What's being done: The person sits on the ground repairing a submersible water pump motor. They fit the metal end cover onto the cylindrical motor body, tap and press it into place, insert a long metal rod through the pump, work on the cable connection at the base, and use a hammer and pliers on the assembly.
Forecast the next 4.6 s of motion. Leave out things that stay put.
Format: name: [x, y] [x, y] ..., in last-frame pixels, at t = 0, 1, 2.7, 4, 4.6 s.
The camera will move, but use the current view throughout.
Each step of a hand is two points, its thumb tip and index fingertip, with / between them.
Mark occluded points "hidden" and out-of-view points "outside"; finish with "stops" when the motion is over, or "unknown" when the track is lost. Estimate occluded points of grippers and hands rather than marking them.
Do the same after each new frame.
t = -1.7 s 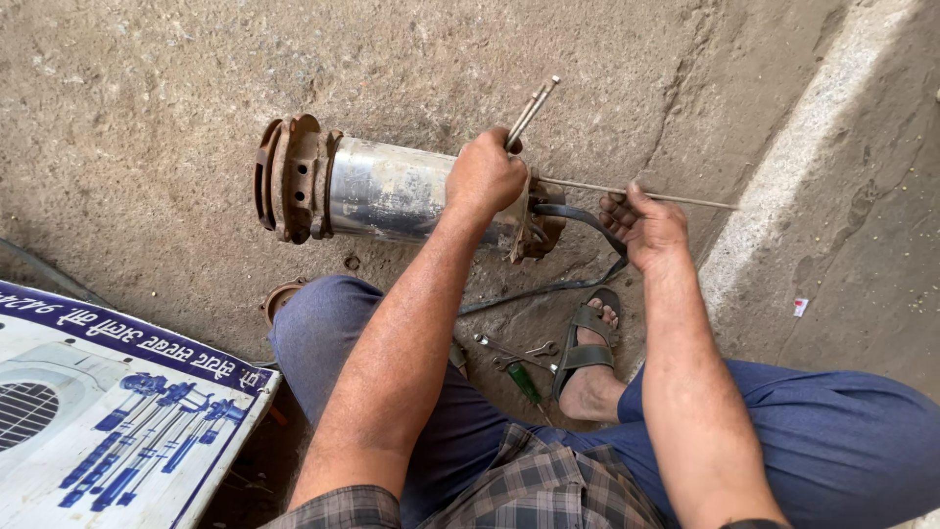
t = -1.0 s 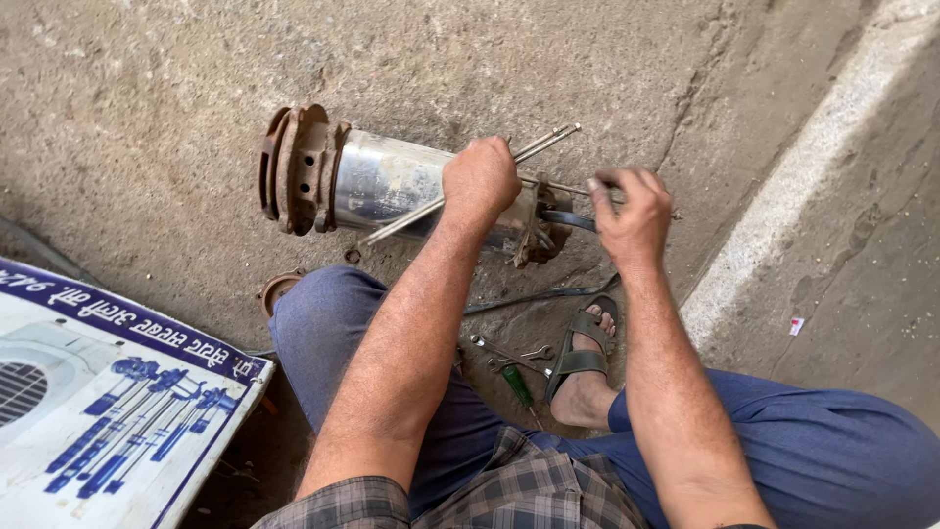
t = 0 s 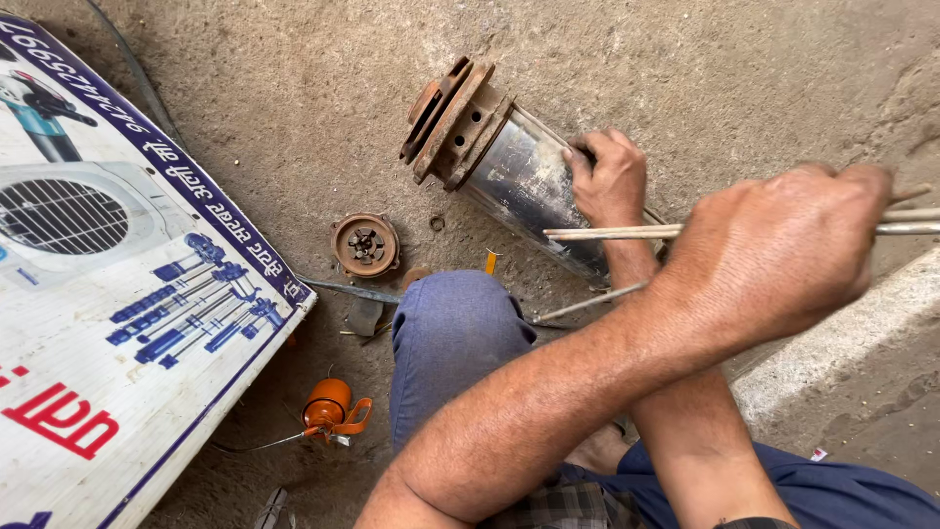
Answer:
long metal tie rod: [727, 253] hidden [675, 382] [664, 348] [652, 336]
long metal tie rod: [749, 231] [758, 190] [682, 204] [661, 199] [686, 209]
long metal tie rod: [749, 225] [757, 184] [681, 206] [659, 201] [686, 211]
left hand: [848, 223]/[845, 217] [903, 170]/[857, 164] [818, 201]/[786, 194] [799, 203]/[780, 195] unknown
right hand: [568, 151]/[573, 147] [690, 277]/[685, 261] [627, 363]/[631, 368] [623, 324]/[638, 320] [678, 360]/[681, 347]

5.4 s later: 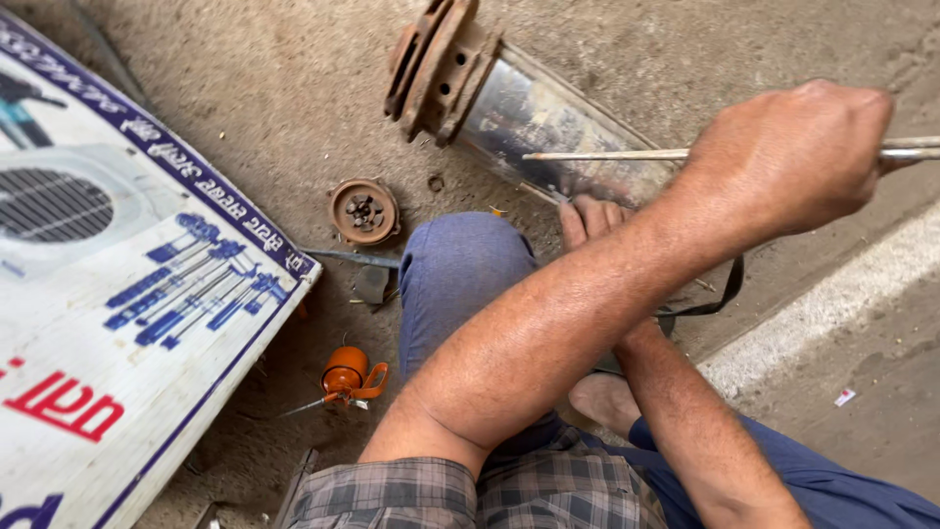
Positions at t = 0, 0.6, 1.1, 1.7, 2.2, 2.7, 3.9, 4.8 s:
long metal tie rod: [624, 232] [606, 231] [543, 202] [538, 190] [531, 187] [545, 194] [503, 160] [503, 160]
long metal tie rod: [742, 153] [726, 110] [731, 138] [718, 123] [710, 121] [717, 123] [773, 95] outside
long metal tie rod: [742, 156] [726, 113] [731, 141] [718, 126] [711, 126] [718, 129] [784, 78] outside
left hand: [878, 146]/[844, 142] [880, 86]/[844, 79] [928, 139]/[898, 126] [883, 105]/[894, 82] [874, 99]/[861, 93] [884, 115]/[885, 97] outside outside
right hand: [565, 240]/[571, 203] [573, 230]/[576, 201] [525, 190]/[524, 169] [525, 182]/[527, 167] [516, 182]/[521, 170] [509, 165]/[517, 158] [762, 128]/[786, 116] [933, 154]/outside

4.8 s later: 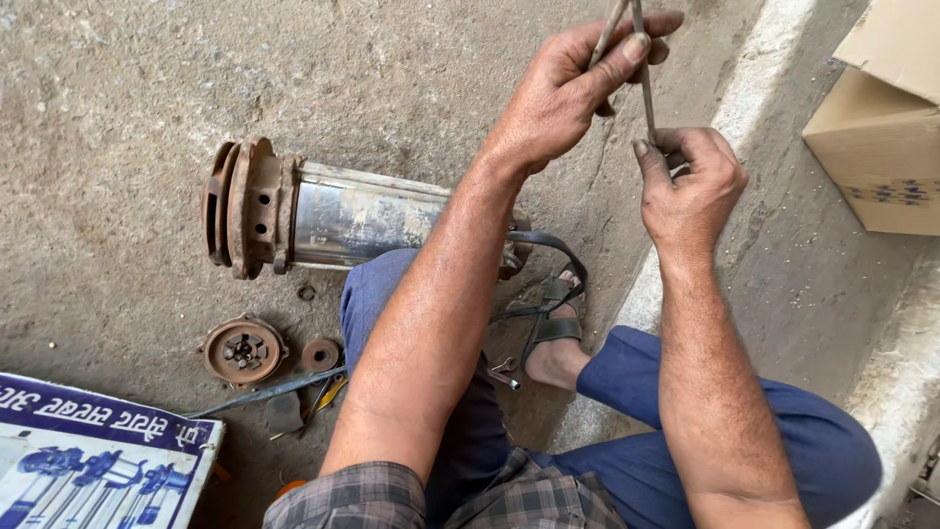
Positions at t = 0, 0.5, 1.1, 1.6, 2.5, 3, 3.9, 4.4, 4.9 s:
long metal tie rod: [646, 81] [659, 128] [568, 230] [555, 233] [474, 239] [402, 234] [392, 203] hidden hidden
long metal tie rod: [605, 41] [625, 132] [479, 58] [462, 76] [544, 124] [508, 114] [493, 116] [513, 76] [378, 160]
left hand: [636, 54]/[663, 24] [631, 157]/[663, 118] [514, 57]/[511, 55] [506, 64]/[503, 70] [572, 95]/[560, 89] [561, 88]/[545, 74] [586, 84]/[560, 70] outside [503, 60]/[476, 65]
right hand: [640, 143]/[655, 139] [683, 104]/[684, 96] [545, 232]/[549, 228] [528, 240]/[531, 234] [429, 236]/[433, 240] [341, 223]/[349, 227] [336, 182]/[341, 188] [583, 204]/[583, 200] [505, 289]/[503, 280]

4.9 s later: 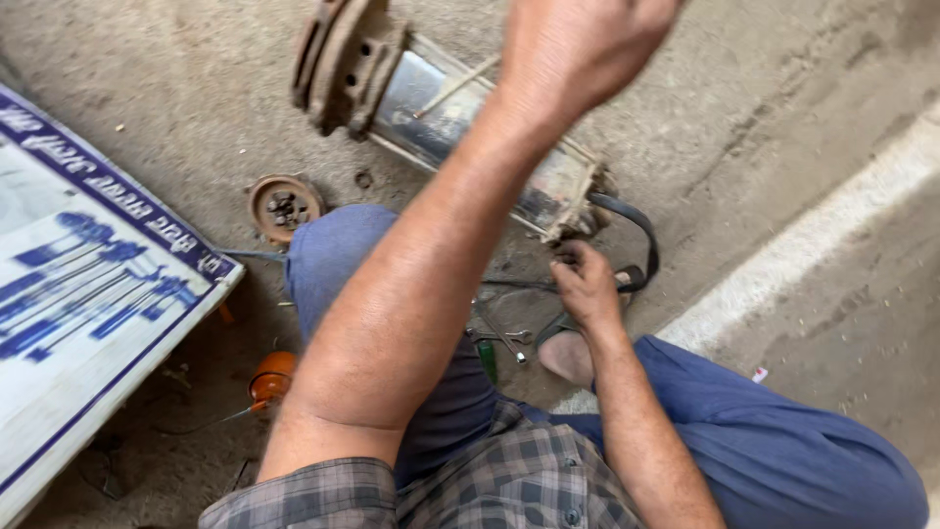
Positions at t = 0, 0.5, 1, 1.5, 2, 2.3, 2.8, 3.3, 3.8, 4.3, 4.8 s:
long metal tie rod: [499, 59] [636, 107] [547, 198] [487, 259] [527, 279] [543, 259] [557, 237] [564, 257] [563, 275] [567, 249] [580, 247]
left hand: outside [807, 139]/[766, 97] outside [464, 224]/[471, 222] [507, 233]/[512, 220] [527, 223]/[531, 187] [533, 214]/[545, 189] [593, 269]/[586, 247] [571, 292]/[555, 296] [507, 249]/[500, 251] [531, 219]/[529, 205]
right hand: [558, 261]/[558, 252] [581, 238]/[577, 227] [579, 225]/[573, 235] [567, 229]/[554, 241] [537, 283]/[527, 288] [559, 289]/[547, 289] [562, 257]/[566, 245] [560, 258]/[554, 251] [550, 254]/[535, 256] [593, 235]/[576, 235] [619, 251]/[602, 252]

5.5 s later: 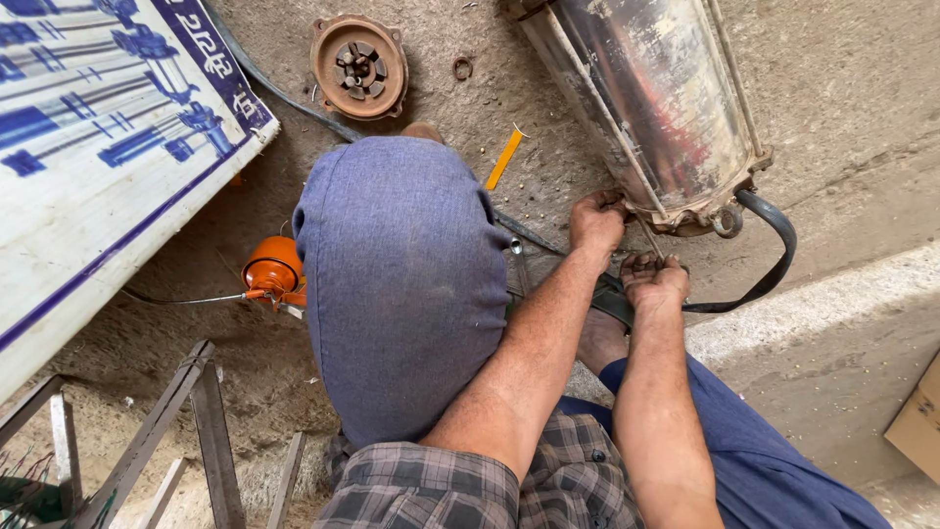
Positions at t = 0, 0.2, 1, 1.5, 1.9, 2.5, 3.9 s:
long metal tie rod: [643, 229] [645, 231] [648, 228] [653, 229] [652, 238] [639, 224] [623, 142]
left hand: [627, 197]/[628, 188] [629, 196]/[630, 185] [635, 204]/[636, 188] [632, 205]/[626, 187] [636, 203]/[631, 175] [623, 196]/[623, 173] [560, 40]/[557, 28]
right hand: [676, 255]/[657, 253] [669, 254]/[653, 257] [678, 239]/[654, 245] [662, 246]/[664, 240] [655, 260]/[672, 253] [643, 240]/[667, 220] [650, 229]/[657, 218]

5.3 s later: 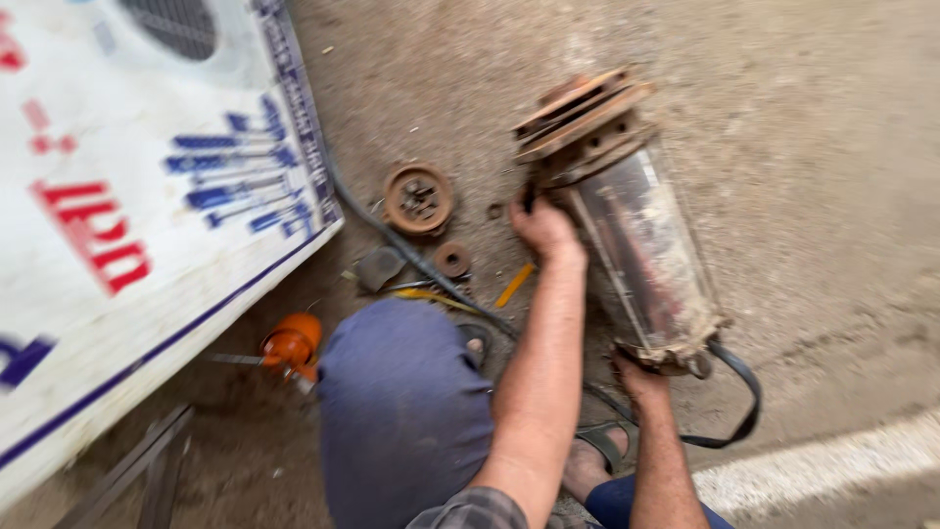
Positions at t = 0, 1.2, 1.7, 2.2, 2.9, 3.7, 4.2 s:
steel submersible pump motor with cable: [632, 228] [679, 250] [619, 216] [605, 208] [676, 271] [695, 265] [702, 262]
left hand: [539, 187]/[529, 170] [699, 55]/[639, 41] [565, 49]/[530, 53] [565, 54]/[527, 54] [524, 165]/[499, 136] [530, 176]/[529, 157] [536, 181]/[533, 159]
right hand: [608, 345]/[612, 346] [710, 351]/[657, 309] [705, 304]/[675, 287] [718, 274]/[690, 262] [750, 292]/[731, 286] [759, 295]/[726, 280] [757, 297]/[728, 283]

